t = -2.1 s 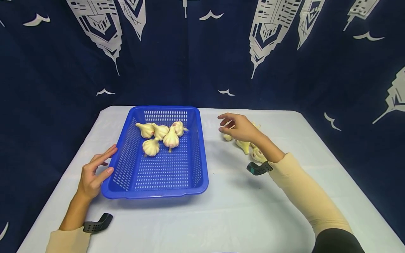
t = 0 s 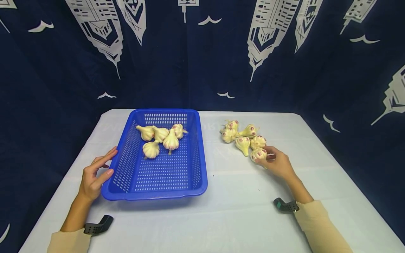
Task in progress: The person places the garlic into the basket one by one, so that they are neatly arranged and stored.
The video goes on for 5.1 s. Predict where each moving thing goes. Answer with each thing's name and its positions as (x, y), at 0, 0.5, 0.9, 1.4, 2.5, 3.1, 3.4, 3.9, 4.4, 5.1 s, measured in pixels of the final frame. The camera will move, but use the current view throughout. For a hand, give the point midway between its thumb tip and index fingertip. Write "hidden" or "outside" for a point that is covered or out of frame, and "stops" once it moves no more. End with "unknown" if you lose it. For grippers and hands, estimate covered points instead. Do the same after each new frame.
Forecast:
white garlic bulb: (259, 155) (260, 156) (261, 158) (263, 156) (235, 139) (212, 129) (204, 126) (181, 127) (166, 129) (143, 143)
right hand: (265, 153) (264, 154) (265, 156) (264, 154) (237, 138) (215, 129) (206, 125) (184, 128) (169, 129) (148, 143)

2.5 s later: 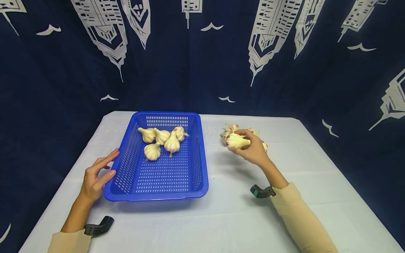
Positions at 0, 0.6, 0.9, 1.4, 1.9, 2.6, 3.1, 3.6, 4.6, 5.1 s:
white garlic bulb: (236, 141) (214, 131) (205, 128) (183, 129) (168, 131) (145, 144) (142, 159) stops
right hand: (238, 141) (216, 131) (207, 128) (186, 130) (171, 131) (149, 145) (147, 159) (141, 156) (141, 148) (153, 138)

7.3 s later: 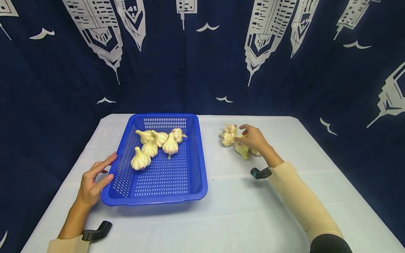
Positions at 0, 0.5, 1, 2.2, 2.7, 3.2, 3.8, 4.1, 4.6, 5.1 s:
white garlic bulb: (241, 149) (241, 148) (241, 147) (234, 136) (230, 133) (224, 130) (215, 128) (209, 127) (196, 127) (182, 129)
right hand: (242, 134) (243, 141) (244, 142) (237, 134) (233, 132) (227, 131) (219, 128) (213, 126) (201, 126) (187, 127)

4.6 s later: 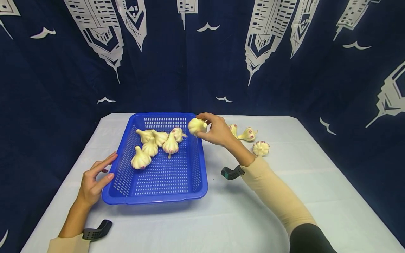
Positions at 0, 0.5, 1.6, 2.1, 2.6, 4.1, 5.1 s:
white garlic bulb: (197, 126) (183, 128) (161, 143) (162, 155) (163, 160) stops
right hand: (201, 125) (188, 127) (164, 141) (165, 154) (165, 156) (163, 142) (192, 131)

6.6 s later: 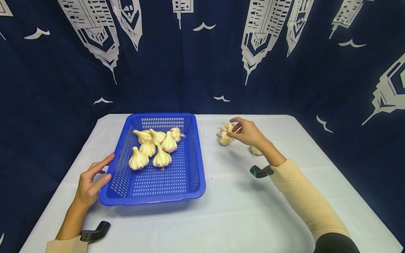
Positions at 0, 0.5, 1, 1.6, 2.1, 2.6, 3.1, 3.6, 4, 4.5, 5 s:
white garlic bulb: (256, 150) (256, 150) (256, 150) (256, 150) (256, 150) (258, 148) (262, 147) (266, 136) (259, 134) (247, 132) (235, 129)
right hand: (233, 128) (244, 128) (254, 130) (263, 135) (262, 141) (262, 144) (264, 142) (267, 133) (262, 131) (249, 130) (238, 127)

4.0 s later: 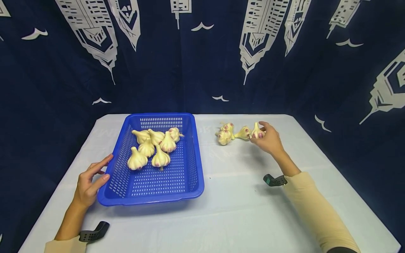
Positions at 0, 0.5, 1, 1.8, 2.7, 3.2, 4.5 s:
white garlic bulb: (257, 133) (245, 131) (234, 128) (216, 125) (198, 124) (190, 124) (163, 144)
right hand: (260, 130) (247, 130) (236, 127) (219, 124) (200, 123) (191, 124) (167, 146)

